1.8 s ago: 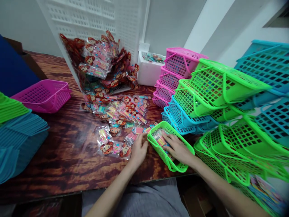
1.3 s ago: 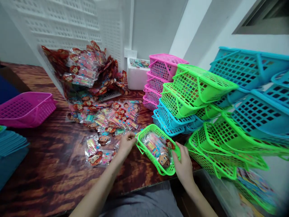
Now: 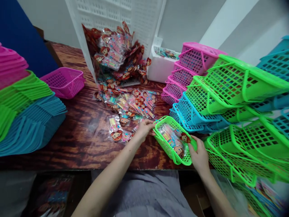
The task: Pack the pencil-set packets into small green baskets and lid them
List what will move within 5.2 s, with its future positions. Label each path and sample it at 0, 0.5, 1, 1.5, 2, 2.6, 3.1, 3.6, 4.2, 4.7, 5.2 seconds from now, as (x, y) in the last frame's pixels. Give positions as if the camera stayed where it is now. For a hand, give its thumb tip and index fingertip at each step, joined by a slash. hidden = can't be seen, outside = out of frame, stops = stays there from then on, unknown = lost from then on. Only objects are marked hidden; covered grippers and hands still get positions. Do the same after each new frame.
small green basket: (174, 141) (174, 140) (175, 140) (175, 140) (175, 138) (175, 140) (171, 140) (169, 142) (169, 142) (168, 144) (165, 144)
small green basket: hidden hidden hidden hidden hidden hidden hidden (167, 145) (168, 145) (166, 148) (162, 148)
bunch of pencil-set packets: (173, 139) (168, 133) (169, 133) (169, 133) (170, 134) (173, 140) (169, 140) (167, 140) (168, 142) (167, 144) (164, 142)
left hand: (159, 123)/(154, 124) (157, 124)/(154, 125) (156, 124)/(154, 125) (156, 125)/(154, 125) (156, 124)/(154, 124) (157, 128)/(155, 127) (154, 129)/(149, 129) (162, 116)/(159, 122) (158, 120)/(157, 121) (155, 124)/(155, 123) (151, 122)/(153, 121)
right hand: (190, 143)/(190, 136) (165, 143)/(166, 137) (162, 139)/(163, 140) (162, 140)/(162, 142) (163, 142)/(163, 142) (195, 142)/(194, 143) (195, 137)/(183, 137) (189, 140)/(186, 140) (192, 141)/(189, 142) (190, 143)/(189, 144) (187, 142)/(189, 142)

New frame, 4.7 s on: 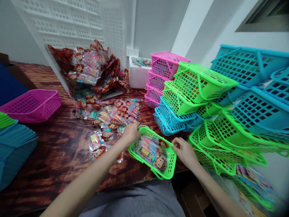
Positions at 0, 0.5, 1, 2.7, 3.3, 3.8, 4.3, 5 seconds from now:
small green basket: (153, 152) (150, 152) (150, 154) (180, 159) (189, 162) (171, 152) (157, 144) (157, 137)
small green basket: (151, 156) (148, 157) (147, 158) (141, 151) (96, 145) (59, 135) (50, 122) (55, 123)
bunch of pencil-set packets: (152, 152) (149, 151) (149, 152) (177, 148) (187, 153) (169, 147) (155, 142) (154, 137)
left hand: (138, 133)/(138, 132) (133, 132)/(135, 130) (133, 131)/(135, 131) (139, 130)/(136, 127) (74, 145)/(72, 141) (42, 157)/(33, 155) (49, 141)/(45, 139) (139, 140)/(140, 139)
right hand: (173, 146)/(172, 147) (170, 145)/(172, 145) (170, 147)/(171, 146) (189, 149)/(193, 150) (199, 154)/(199, 153) unknown

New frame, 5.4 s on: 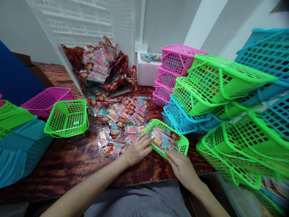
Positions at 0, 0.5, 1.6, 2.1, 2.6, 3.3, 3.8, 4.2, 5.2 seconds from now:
small green basket: (166, 140) (166, 141) (164, 144) (165, 143) (164, 143) (163, 145) (164, 145) (163, 144) (172, 148)
bunch of pencil-set packets: (164, 140) (164, 141) (163, 138) (163, 138) (161, 138) (161, 143) (162, 143) (160, 143) (169, 143)
left hand: (151, 147)/(152, 148) (153, 152)/(155, 153) (155, 142)/(155, 145) (155, 143)/(155, 146) (155, 147)/(156, 149) (154, 155)/(153, 157) (153, 155)/(154, 157) (145, 149)/(145, 139) (138, 138)/(143, 135)
right hand: (168, 157)/(161, 151) (171, 160)/(164, 156) (166, 148)/(161, 146) (157, 145)/(159, 148) (159, 147)/(160, 152) (159, 157)/(159, 159) (158, 157)/(157, 159) (162, 160)/(162, 156) (165, 161)/(162, 155)

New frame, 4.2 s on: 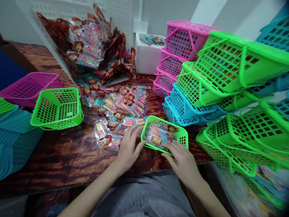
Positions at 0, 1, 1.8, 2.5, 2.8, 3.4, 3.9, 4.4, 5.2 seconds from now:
small green basket: (165, 136) (173, 140) (172, 146) stops
bunch of pencil-set packets: (162, 135) (170, 134) (173, 143) stops
pink pencil-set packet: (116, 142) (116, 142) (116, 142) (111, 153) (111, 156) (112, 157) (96, 176) (86, 188) (47, 215)
pink pencil-set packet: (130, 132) (130, 132) (130, 132) (117, 134) (128, 148) (133, 153) (121, 149) hidden hidden
striped pencil-set packet: hidden hidden hidden hidden (134, 148) (145, 151) (140, 143) (126, 150) (123, 137)
yellow pencil-set packet: (103, 134) (103, 134) (91, 135) (88, 141) stops
left hand: (146, 141)/(145, 131) (138, 130)/(142, 126) (102, 143)/(105, 134) (108, 156)/(103, 141) (104, 160)/(107, 151) (107, 161)/(107, 152) (98, 174)/(102, 164) (95, 176)/(100, 173) (104, 174)/(111, 170)
right hand: (163, 152)/(163, 148) (165, 153)/(162, 146) (129, 132)/(123, 123) (122, 134)/(119, 132) (136, 150)/(129, 148) (141, 156)/(141, 143) (140, 147)/(139, 141) (129, 152)/(127, 149) (121, 131)/(120, 128)

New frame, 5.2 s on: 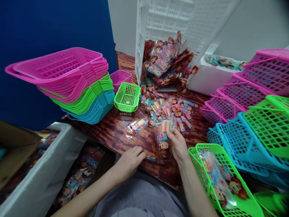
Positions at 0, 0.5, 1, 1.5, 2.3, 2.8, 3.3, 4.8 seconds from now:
striped pencil-set packet: (164, 139) (154, 153) (144, 159) hidden hidden hidden hidden hidden
yellow pencil-set packet: (136, 127) (136, 127) (141, 132) (144, 154) (146, 155) stops
handful of pencil-set packets: hidden hidden (159, 107) (159, 107) (159, 107) (159, 106) (165, 105) (157, 127)
left hand: (141, 159)/(145, 159) (139, 156)/(145, 149) (129, 161)/(138, 159) (134, 159)/(140, 155) (133, 161)/(140, 158) (136, 161)/(140, 156) (137, 160)/(141, 154) (136, 155)/(141, 150)
right hand: (167, 132)/(165, 130) (145, 140)/(145, 147) (144, 136)/(141, 134) (147, 147)/(144, 148) (160, 126)/(157, 125) (153, 114)/(156, 107) (164, 112)/(167, 106) (152, 139)/(150, 137)

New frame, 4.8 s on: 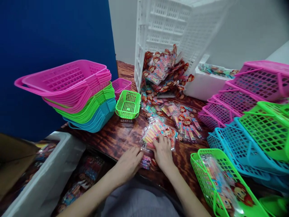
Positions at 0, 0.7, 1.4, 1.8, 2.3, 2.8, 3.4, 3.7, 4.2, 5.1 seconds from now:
left hand: (138, 164)/(143, 158) (137, 161)/(140, 143) (135, 162)/(137, 143) (135, 163)/(135, 143) (136, 163)/(136, 143) (135, 166)/(139, 143) (136, 166)/(139, 143) (137, 166)/(138, 144) (136, 166)/(137, 144) (140, 164)/(137, 141)
right hand: (154, 146)/(152, 145) (154, 146)/(153, 145) (147, 158)/(143, 152) (148, 166)/(142, 154) (146, 166)/(142, 154) (156, 152)/(153, 150) (150, 158)/(149, 156) (149, 166)/(148, 152) (150, 167)/(148, 153) (151, 163)/(148, 153)

